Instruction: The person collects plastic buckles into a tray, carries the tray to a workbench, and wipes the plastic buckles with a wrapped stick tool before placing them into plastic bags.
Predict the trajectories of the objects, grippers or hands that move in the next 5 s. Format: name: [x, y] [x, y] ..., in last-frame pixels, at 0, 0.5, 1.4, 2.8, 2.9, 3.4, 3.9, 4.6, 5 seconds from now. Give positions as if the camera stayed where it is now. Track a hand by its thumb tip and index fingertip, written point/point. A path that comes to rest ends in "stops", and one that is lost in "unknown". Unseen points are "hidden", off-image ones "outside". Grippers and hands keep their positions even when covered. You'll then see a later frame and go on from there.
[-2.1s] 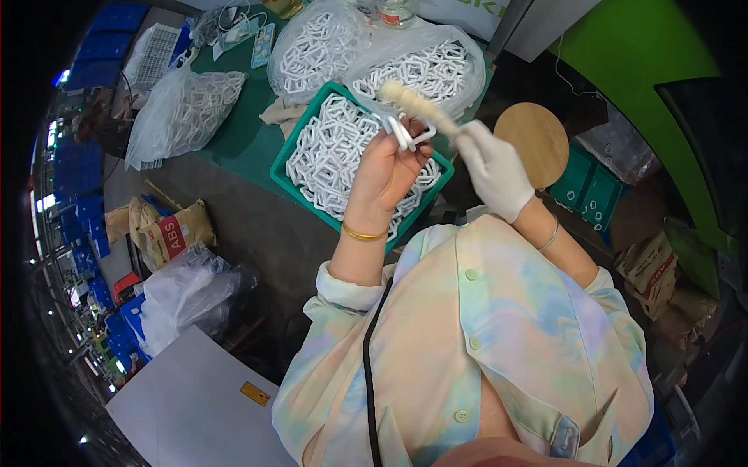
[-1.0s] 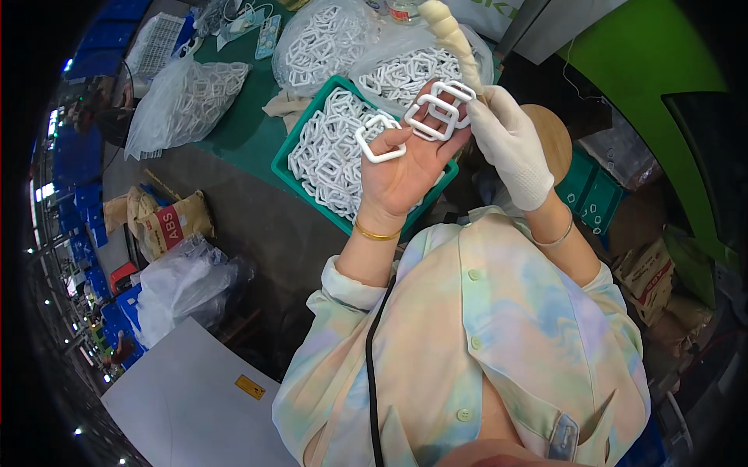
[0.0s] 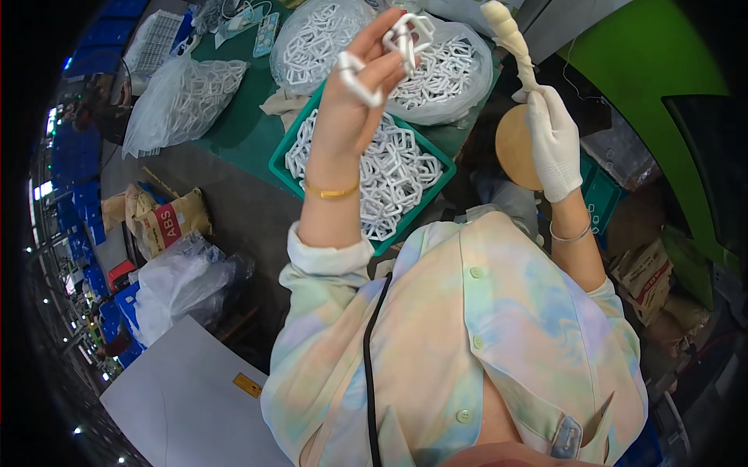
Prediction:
cream cloth-wrapped stick tool: [518, 49] [525, 56] [479, 82] [464, 96] [448, 97] [434, 72] [449, 109] [444, 75] [434, 116]
bunch of white plastic buckles: hidden hidden hidden [396, 129] [394, 124] [430, 137] [396, 120] [433, 130] [409, 131]
left hand: [394, 60]/[394, 19] [346, 56]/[338, 28] [384, 139]/[381, 127] [383, 132]/[393, 117] [382, 129]/[391, 112] [419, 142]/[433, 114] [400, 126]/[401, 106] [429, 126]/[417, 91] [404, 125]/[409, 104]
right hand: [531, 94]/[518, 97] [538, 98]/[524, 100] [502, 124]/[494, 128] [492, 134]/[483, 139] [480, 136]/[472, 138] [456, 124]/[448, 125] [470, 153]/[464, 156] [445, 153]/[455, 130] [479, 143]/[475, 143]

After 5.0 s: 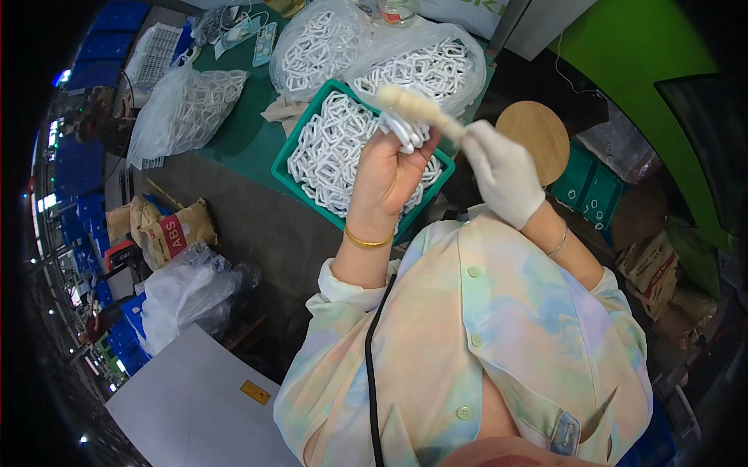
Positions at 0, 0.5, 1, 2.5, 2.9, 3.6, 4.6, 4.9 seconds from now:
cream cloth-wrapped stick tool: [427, 113] [440, 60] [408, 94] [507, 56] [502, 67] [505, 56] [497, 66] [495, 68]
bunch of white plastic buckles: [404, 130] [419, 131] [411, 136] [388, 107] [395, 100] [390, 75] hidden hidden
left hand: [399, 124]/[403, 104] [407, 123]/[427, 90] [400, 122]/[426, 94] [365, 114]/[377, 66] [369, 105]/[391, 58] [392, 72]/[390, 46] [419, 75]/[423, 56] [412, 85]/[415, 76]
right hand: [471, 138]/[469, 138] [452, 125]/[458, 109] [430, 146]/[441, 129] [526, 104]/[514, 108] [527, 112]/[513, 115] [524, 103]/[516, 106] [519, 109]/[510, 111] [518, 110]/[510, 113]

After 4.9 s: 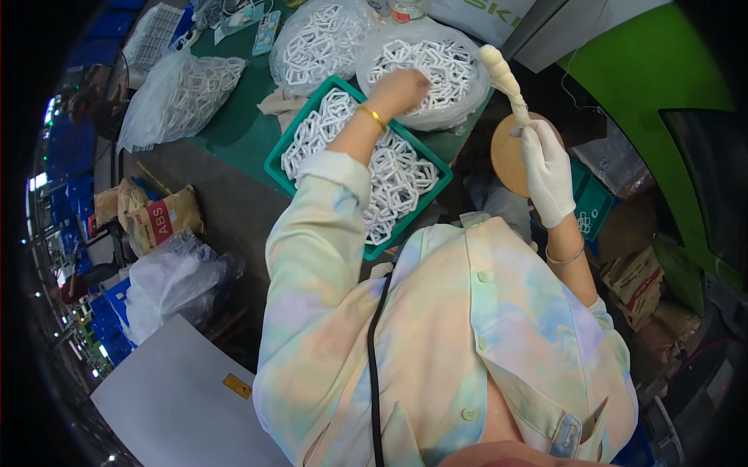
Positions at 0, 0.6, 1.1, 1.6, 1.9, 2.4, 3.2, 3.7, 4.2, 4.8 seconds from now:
cream cloth-wrapped stick tool: [507, 84] [506, 92] [489, 98] [465, 109] [440, 114] [440, 93] [461, 96] [441, 134] [477, 107] [454, 103]
bunch of white plastic buckles: hidden hidden [386, 147] [364, 141] [382, 140] [424, 142] [441, 165] [403, 127] [413, 129] [438, 148]
left hand: [416, 88]/[419, 79] [371, 148]/[373, 134] [381, 157]/[390, 141] [361, 142]/[351, 132] [382, 141]/[372, 129] [421, 147]/[421, 125] [443, 151]/[428, 133] [406, 123]/[406, 102] [431, 109]/[466, 95] [467, 130]/[481, 99]
right hand: [526, 129]/[517, 130] [522, 137]/[512, 139] [510, 140]/[500, 144] [492, 150]/[485, 154] [461, 153]/[464, 147] [443, 156]/[448, 139] [440, 185]/[445, 150] [473, 172]/[463, 170] [496, 154]/[493, 149] [467, 165]/[474, 146]

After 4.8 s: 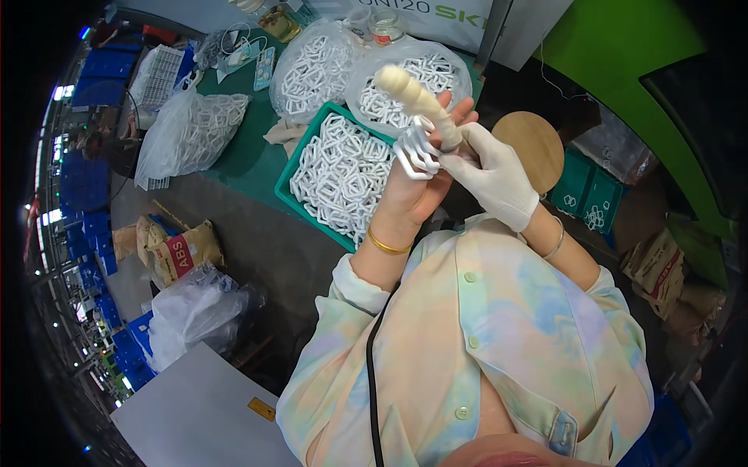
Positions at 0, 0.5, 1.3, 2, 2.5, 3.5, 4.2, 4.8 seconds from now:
cream cloth-wrapped stick tool: [424, 105] [450, 74] [468, 90] [522, 68] [520, 73] [483, 96] [472, 103] [462, 114]
bunch of white plastic buckles: [417, 148] [418, 141] [413, 129] [394, 89] hidden hidden hidden hidden
bunch of white plastic buckles: hidden hidden hidden hidden hidden [382, 161] [396, 157] [392, 157]
left hand: [439, 126]/[452, 98] [438, 123]/[454, 98] [422, 130]/[429, 93] [404, 100]/[411, 71] [352, 81]/[349, 58] [379, 167]/[377, 157] [386, 156]/[386, 147] [387, 161]/[390, 151]
right hand: [445, 159]/[450, 141] [454, 141]/[470, 125] [490, 136]/[491, 138] [533, 114]/[521, 123] [531, 116]/[518, 124] [500, 135]/[493, 144] [492, 142]/[487, 150] [483, 151]/[477, 158]

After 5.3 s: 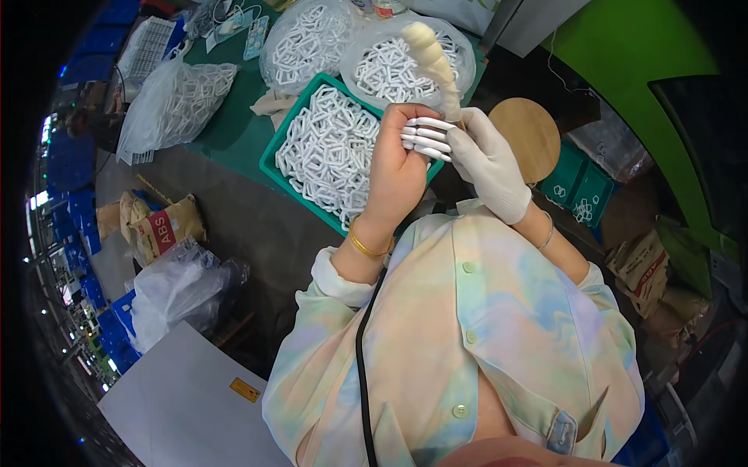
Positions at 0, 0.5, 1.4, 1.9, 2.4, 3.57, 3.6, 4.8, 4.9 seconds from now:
cream cloth-wrapped stick tool: [437, 68] [427, 112] [443, 74] [443, 75] [475, 51] [492, 48] [492, 49] [517, 67] [522, 66]
bunch of white plastic buckles: [427, 138] [402, 121] [431, 133] [427, 127] [437, 119] [422, 116] [420, 115] [398, 99] [409, 99]
left hand: [424, 143]/[433, 119] [401, 119]/[403, 96] [432, 134]/[442, 111] [419, 111]/[448, 91] [429, 115]/[446, 84] [404, 114]/[431, 70] [404, 114]/[427, 69] [392, 121]/[401, 45] [406, 120]/[418, 43]
right hand: [448, 134]/[441, 126] [454, 152]/[446, 149] [455, 137]/[449, 130] [448, 140]/[469, 123] [457, 125]/[479, 111] [493, 104]/[481, 109] [496, 107]/[483, 113] [528, 110]/[514, 116] [533, 111]/[518, 118]

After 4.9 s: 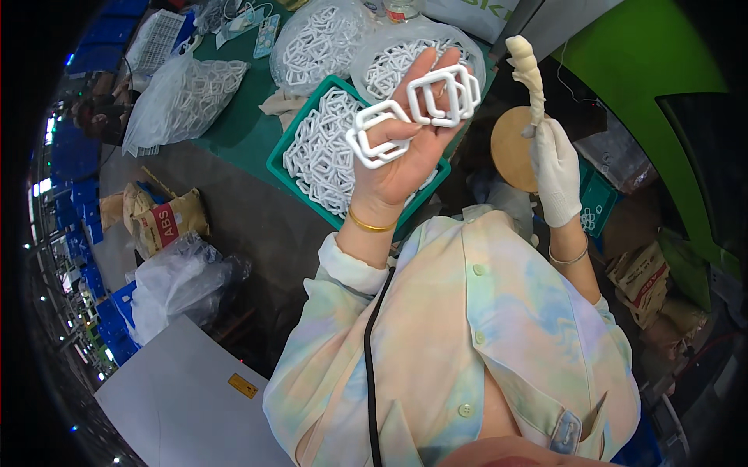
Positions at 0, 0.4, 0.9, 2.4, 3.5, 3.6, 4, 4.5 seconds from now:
cream cloth-wrapped stick tool: [531, 78] [552, 86] [551, 86] [505, 96] [451, 95] [458, 90] [482, 94] [440, 141]
bunch of white plastic buckles: [418, 110] [451, 104] [403, 48] hidden hidden hidden hidden hidden
bunch of white plastic buckles: hidden hidden hidden hidden [438, 154] [443, 151] [462, 153] [441, 140]
left hand: [415, 132]/[429, 53] [449, 117]/[477, 51] [399, 43]/[419, 1] [406, 165]/[407, 151] [430, 153]/[436, 126] [439, 150]/[439, 117] [445, 151]/[460, 126] [425, 143]/[437, 116]
right hand: [540, 123]/[525, 130] [557, 129]/[541, 137] [558, 131]/[542, 139] [518, 136]/[508, 149] [462, 151]/[461, 138] [465, 154]/[461, 140] [468, 162]/[466, 147] [475, 169]/[466, 172]

